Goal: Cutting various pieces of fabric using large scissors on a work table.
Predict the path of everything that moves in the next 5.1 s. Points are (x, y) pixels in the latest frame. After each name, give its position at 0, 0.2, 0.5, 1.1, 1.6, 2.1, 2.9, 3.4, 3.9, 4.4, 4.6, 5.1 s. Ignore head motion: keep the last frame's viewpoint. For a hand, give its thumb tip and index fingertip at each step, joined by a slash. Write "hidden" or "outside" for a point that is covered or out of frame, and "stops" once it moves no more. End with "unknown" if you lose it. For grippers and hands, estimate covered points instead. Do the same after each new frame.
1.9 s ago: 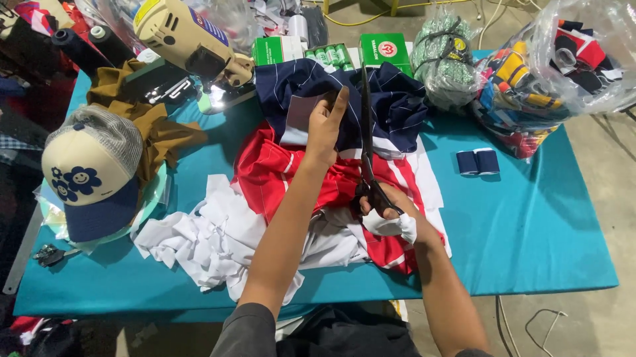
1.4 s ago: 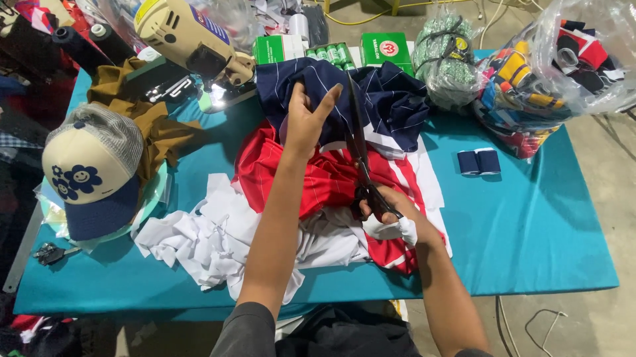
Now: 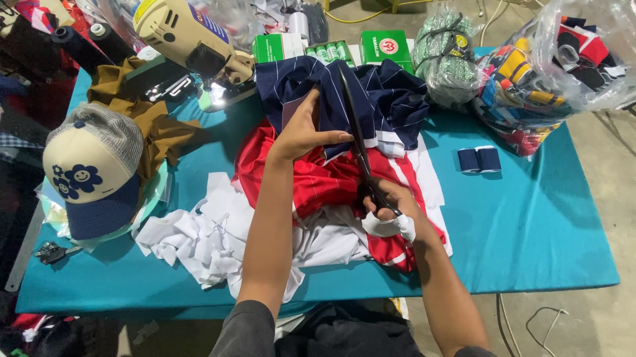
large black scissors with cloth-wrapped handle: (361, 156) (360, 156) (360, 156) (356, 155) (356, 155) (356, 155) (397, 146) (403, 143) (374, 169) (365, 168) (365, 164) (368, 158)
left hand: (340, 136)/(330, 88) (331, 139)/(322, 92) (327, 140)/(318, 95) (328, 139)/(319, 93) (326, 142)/(317, 98) (330, 142)/(319, 94) (296, 87)/(290, 80) (340, 103)/(343, 99) (322, 102)/(313, 75) (326, 114)/(318, 78) (334, 121)/(326, 77) (352, 146)/(353, 98)
right hand: (369, 214)/(365, 205) (369, 216)/(365, 204) (365, 214)/(365, 205) (363, 207)/(364, 201) (361, 207)/(363, 201) (360, 206)/(359, 194) (414, 191)/(383, 189) (426, 177)/(385, 182) (417, 215)/(385, 215) (403, 218)/(374, 209) (401, 210)/(375, 202) (378, 210)/(366, 199)

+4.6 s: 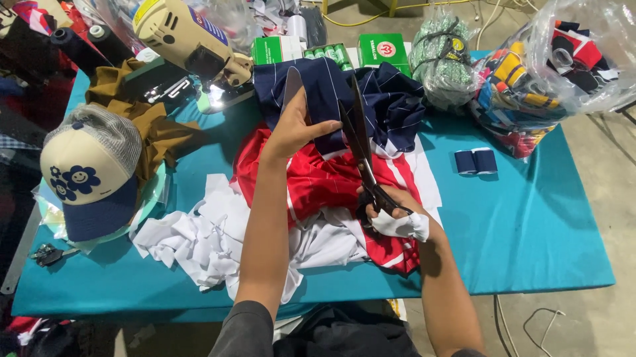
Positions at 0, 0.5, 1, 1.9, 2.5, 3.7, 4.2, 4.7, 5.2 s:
left hand: (332, 123)/(324, 80) (350, 148)/(350, 101) (353, 151)/(353, 96) (349, 155)/(344, 88) (351, 154)/(346, 89) (346, 154)/(334, 85) (345, 154)/(329, 85) (347, 126)/(343, 88) (329, 94)/(331, 105)
right hand: (398, 211)/(373, 204) (376, 211)/(364, 201) (371, 209)/(363, 197) (380, 212)/(362, 197) (368, 211)/(367, 199) (359, 198)/(359, 200) (359, 199)/(360, 202) (364, 210)/(361, 198) (363, 211)/(357, 203)

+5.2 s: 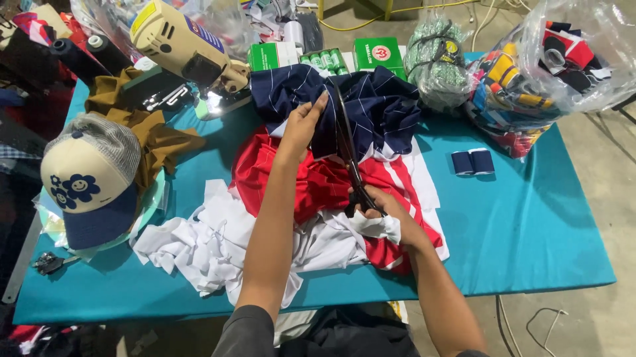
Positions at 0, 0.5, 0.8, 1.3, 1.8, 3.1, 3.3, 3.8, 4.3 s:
left hand: (325, 98)/(327, 109) (314, 84)/(312, 101) (304, 98)/(312, 104) (321, 97)/(321, 104) (338, 96)/(341, 77) (326, 100)/(323, 92) (323, 100)/(324, 91) (318, 100)/(320, 88) (315, 101)/(316, 89)

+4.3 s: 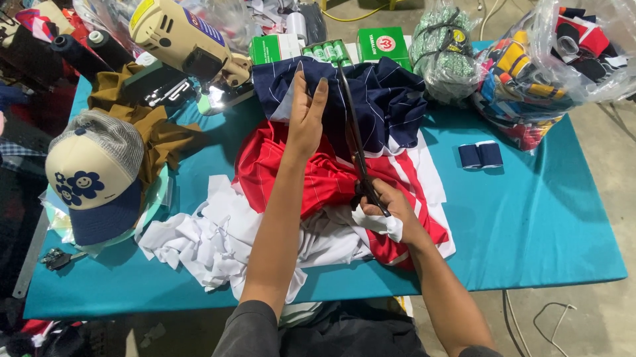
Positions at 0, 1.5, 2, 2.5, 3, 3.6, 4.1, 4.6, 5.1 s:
large black scissors with cloth-wrapped handle: (357, 156) (354, 157) (366, 174) (412, 190) (408, 184) stops
left hand: (316, 96)/(316, 84) (311, 95)/(311, 81) (290, 78)/(272, 83) (289, 87)/(279, 83) (357, 111)/(344, 59) (326, 157)/(346, 116) (318, 120)/(331, 107) (353, 152)/(333, 68) (321, 92)/(311, 85)
right hand: (357, 205)/(362, 201) (353, 201)/(358, 201) (390, 236)/(383, 209) (435, 229)/(430, 193) (357, 154)/(362, 118) (375, 139)/(384, 126) (401, 115)/(391, 121) (378, 143)/(378, 118) (423, 152)/(398, 125)

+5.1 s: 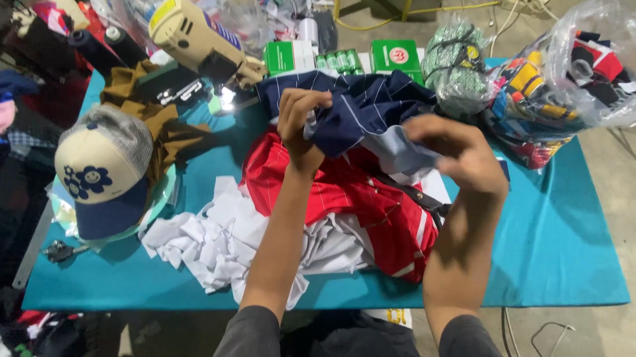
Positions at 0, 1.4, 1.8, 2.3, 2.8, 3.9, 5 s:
navy pinstriped fabric: (356, 116) (363, 125) (361, 119) (365, 123) (364, 131) (373, 123) (373, 123)
left hand: (341, 103)/(331, 95) (328, 101)/(336, 104) (313, 99)/(318, 88) (326, 105)/(331, 97) (348, 134)/(354, 131) (364, 119)/(367, 127) (348, 110)/(318, 126)
right hand: (440, 168)/(414, 140) (387, 154)/(380, 145) (438, 119)/(432, 71) (420, 128)/(412, 123) (421, 151)/(428, 123) (391, 146)/(383, 140) (448, 244)/(448, 201)

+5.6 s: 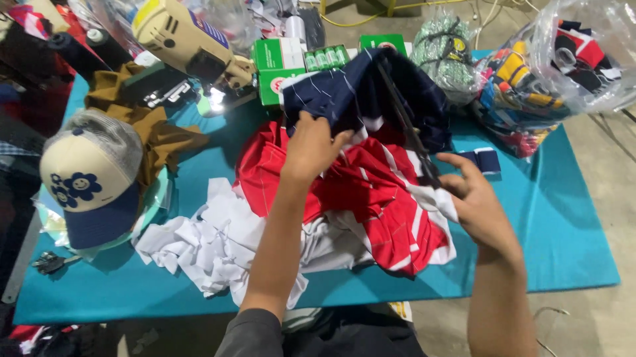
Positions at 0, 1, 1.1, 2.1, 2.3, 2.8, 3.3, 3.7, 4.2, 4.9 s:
large black scissors with cloth-wrapped handle: (414, 141) (420, 152) (427, 134) (428, 111) (426, 109) (408, 117) (390, 111) (387, 120) (412, 111) (418, 112)
navy pinstriped fabric: (366, 99) (355, 113) (355, 119) (358, 118) (358, 120) stops
left hand: (349, 137)/(326, 137) (319, 106)/(308, 93) (369, 170)/(363, 147) (358, 127)/(324, 124) (394, 129)/(346, 104) (381, 174)/(376, 177) (361, 176)/(356, 181) (379, 174)/(378, 176) (314, 143)/(288, 145) (343, 122)/(340, 133)
right hand: (431, 197)/(435, 153) (469, 211)/(434, 162) (445, 206)/(425, 153) (405, 153)/(418, 120) (402, 158)/(414, 121) (384, 162)/(407, 124) (373, 166)/(398, 122) (391, 153)/(382, 146) (395, 160)/(398, 131) (407, 152)/(404, 128)

